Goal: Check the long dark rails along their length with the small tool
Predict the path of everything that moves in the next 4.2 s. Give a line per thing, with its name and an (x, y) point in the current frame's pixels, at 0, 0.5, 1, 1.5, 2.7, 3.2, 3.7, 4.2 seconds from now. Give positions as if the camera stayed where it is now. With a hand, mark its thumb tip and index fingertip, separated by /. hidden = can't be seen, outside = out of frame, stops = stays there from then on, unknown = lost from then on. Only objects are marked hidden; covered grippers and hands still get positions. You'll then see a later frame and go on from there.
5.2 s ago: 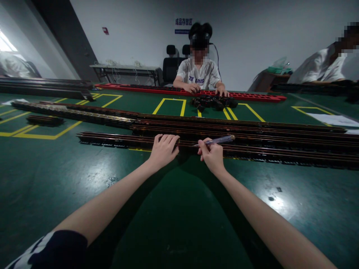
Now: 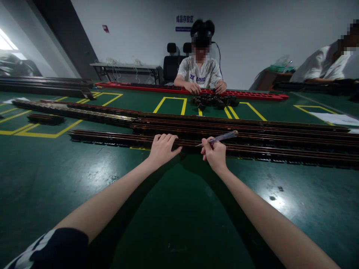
long dark rail: (211, 149) (210, 149) (206, 149) stops
left hand: (181, 146)/(177, 139) (178, 144)/(179, 137) (173, 143)/(180, 137) (170, 143)/(178, 137) (172, 144)/(179, 138) (181, 147)/(178, 138) stops

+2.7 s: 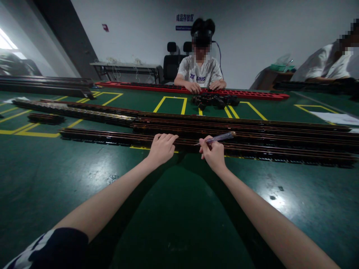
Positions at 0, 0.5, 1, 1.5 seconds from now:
left hand: (172, 143)/(179, 137) (181, 146)/(178, 138) stops

